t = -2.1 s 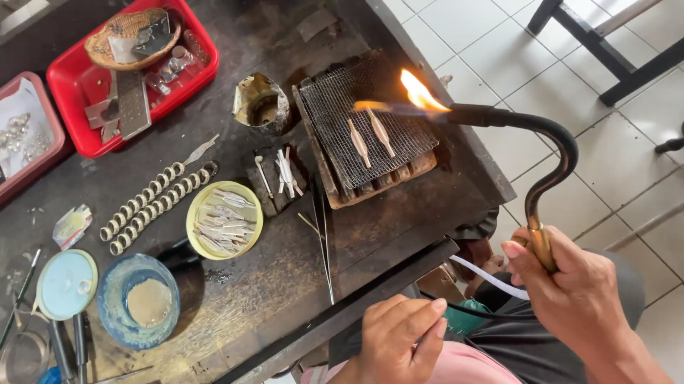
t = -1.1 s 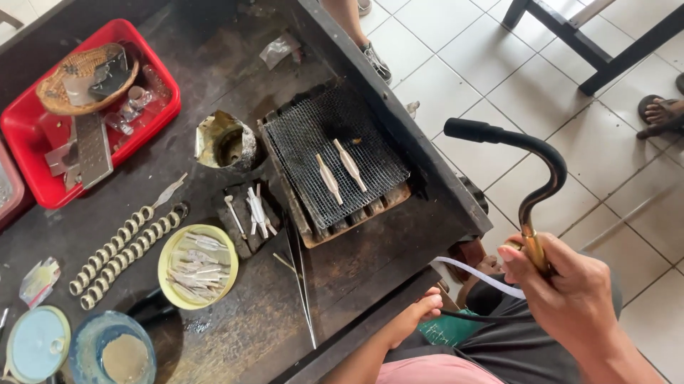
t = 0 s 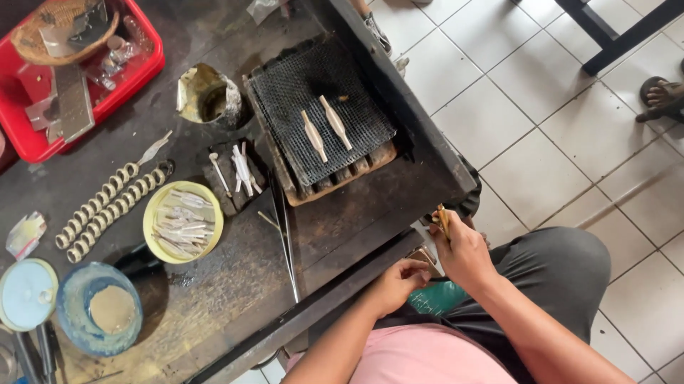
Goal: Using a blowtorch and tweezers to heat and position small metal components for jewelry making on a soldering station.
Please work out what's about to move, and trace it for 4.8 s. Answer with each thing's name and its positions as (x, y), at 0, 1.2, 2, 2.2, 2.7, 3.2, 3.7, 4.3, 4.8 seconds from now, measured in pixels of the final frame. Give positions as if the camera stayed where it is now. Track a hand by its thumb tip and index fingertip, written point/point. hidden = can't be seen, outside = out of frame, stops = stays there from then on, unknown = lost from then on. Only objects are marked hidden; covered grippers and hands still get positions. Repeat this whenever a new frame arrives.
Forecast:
dark wooden workbench drawer: (305, 315) (305, 315) (305, 315) (305, 315) (305, 315) (298, 339) (291, 352) outside outside
crumpled white tissue: hidden hidden hidden hidden hidden hidden hidden (329, 285) (336, 304)
left hand: (428, 275)/(428, 268) (410, 321)/(415, 305) (347, 367)/(353, 363) (345, 383)/outside (245, 366)/(247, 357) (289, 338)/(266, 323) (289, 346)/(271, 335) (331, 370)/(316, 372) (360, 283)/(350, 299)
right hand: (437, 232)/(436, 220) (439, 266)/(453, 231) (421, 306)/(416, 284) (402, 314)/(397, 293) (355, 346)/(339, 328) (329, 311)/(317, 288) (336, 322)/(327, 298) (361, 358)/(349, 332) (355, 360)/(348, 333)

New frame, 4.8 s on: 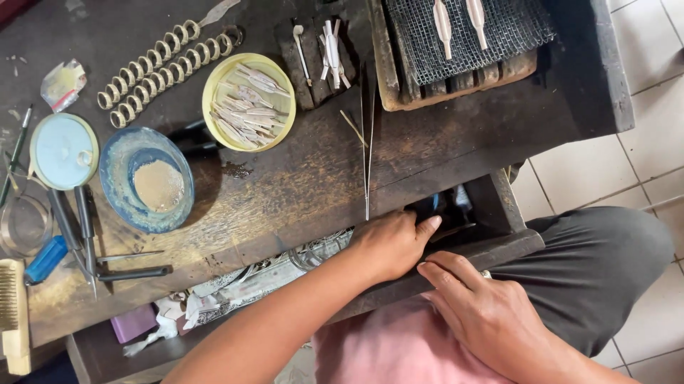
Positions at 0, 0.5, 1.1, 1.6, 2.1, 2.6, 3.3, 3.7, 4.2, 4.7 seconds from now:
dark wooden workbench drawer: (331, 309) (313, 328) (313, 328) (313, 328) (313, 328) (313, 328) (338, 312) (334, 312) (318, 279) (332, 267)
crumpled white tissue: (418, 233) (436, 258) (460, 266) (460, 267) (468, 263) (466, 257) (406, 218) (406, 218) hidden hidden
left hand: (439, 218)/(411, 234) (430, 298)/(418, 270) (434, 276)/(426, 255) (441, 279)/(434, 258) (444, 278)/(447, 264) (437, 294)/(412, 233) (291, 316)/(277, 298) (291, 323)/(281, 303) (267, 288)/(271, 271) (278, 265)/(283, 262)
right hand: (427, 292)/(425, 264) (493, 267)/(483, 240) (483, 253)/(481, 235) (483, 259)/(471, 247) (494, 247)/(472, 237) (506, 262)/(464, 244) (463, 276)/(458, 258) (454, 266)/(453, 252) (442, 232)/(438, 215) (564, 166)/(565, 154)

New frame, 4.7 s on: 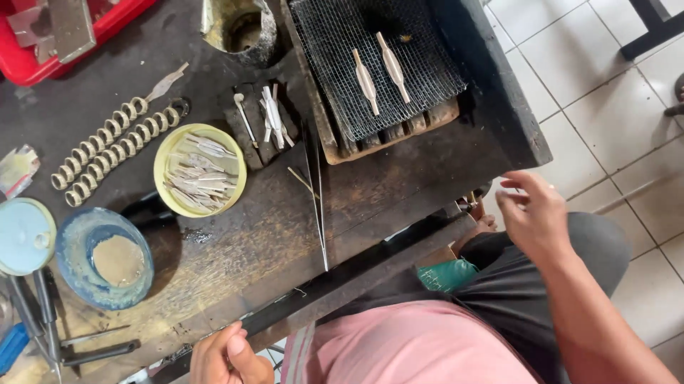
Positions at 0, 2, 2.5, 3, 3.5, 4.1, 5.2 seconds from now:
blowtorch with curved black neck and brass handle: hidden hidden (552, 247) (572, 259) (653, 151) (666, 167) (583, 198)
blue lighter: (11, 348) (11, 348) (13, 355) outside (400, 282) (495, 332) (400, 239)
left hand: (229, 335)/(240, 326) outside outside outside (393, 291)/(415, 252) (487, 337)/(515, 318) (410, 248)/(419, 219)
right hand: (502, 193)/(502, 181) (544, 284)/(532, 240) (535, 262)/(530, 272) (525, 272)/(526, 258) (526, 284)/(526, 266) (527, 301)/(513, 277) (507, 304)/(503, 307)

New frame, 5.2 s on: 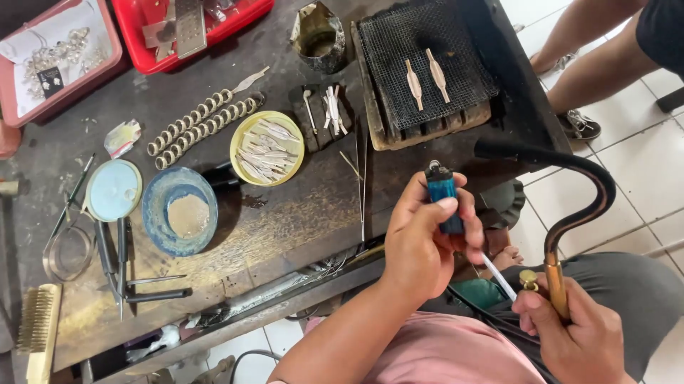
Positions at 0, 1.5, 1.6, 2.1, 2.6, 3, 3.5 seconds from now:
blowtorch with curved black neck and brass handle: (606, 195) (552, 193) (543, 192) (564, 174) (633, 148) (544, 63) (605, 119)
blue lighter: (444, 198) (434, 182) (437, 182) (467, 232) (290, 222) (273, 197) (272, 188)
left hand: (452, 205)/(461, 185) (394, 141)/(464, 174) (393, 137)/(464, 172) (441, 194)/(496, 227) (291, 235)/(288, 202) (290, 224)/(291, 187) (357, 194)/(364, 187)
right hand: (532, 289)/(528, 296) (516, 282)/(515, 292) (511, 283)/(513, 291) (523, 276)/(522, 271) (580, 213)/(583, 206) (562, 197)/(569, 209) (567, 206)/(573, 203)

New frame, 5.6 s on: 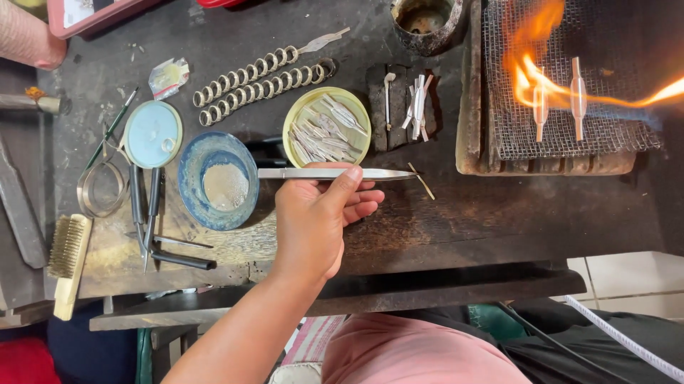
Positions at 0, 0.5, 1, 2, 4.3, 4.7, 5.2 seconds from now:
long metal tweezers: (337, 174) (340, 170) (337, 168) (397, 172) (387, 12) (376, 6) (408, 168)
thin brass-colored solder strip: (421, 181) (426, 181) (434, 167) (508, 120) hidden hidden hidden
left hand: (355, 169)/(358, 169) (361, 167)/(363, 167) (359, 164)/(353, 163) (432, 166)/(427, 160) outside outside (440, 164)/(430, 164)

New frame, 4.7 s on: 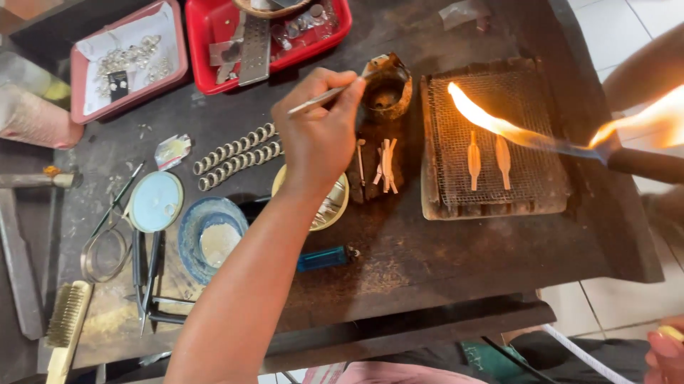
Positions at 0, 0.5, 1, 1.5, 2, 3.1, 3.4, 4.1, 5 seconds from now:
blowtorch with curved black neck and brass handle: hidden outside outside (677, 227) outside outside outside outside outside
long metal tweezers: (337, 94) (384, 220) (383, 219) (390, 218) stops
left hand: (360, 82)/(359, 82) (392, 219)/(386, 218) (395, 220)/(386, 216) (397, 220)/(391, 217) (398, 217)/(393, 214) (398, 215)/(393, 209) (399, 217)/(394, 211) stops

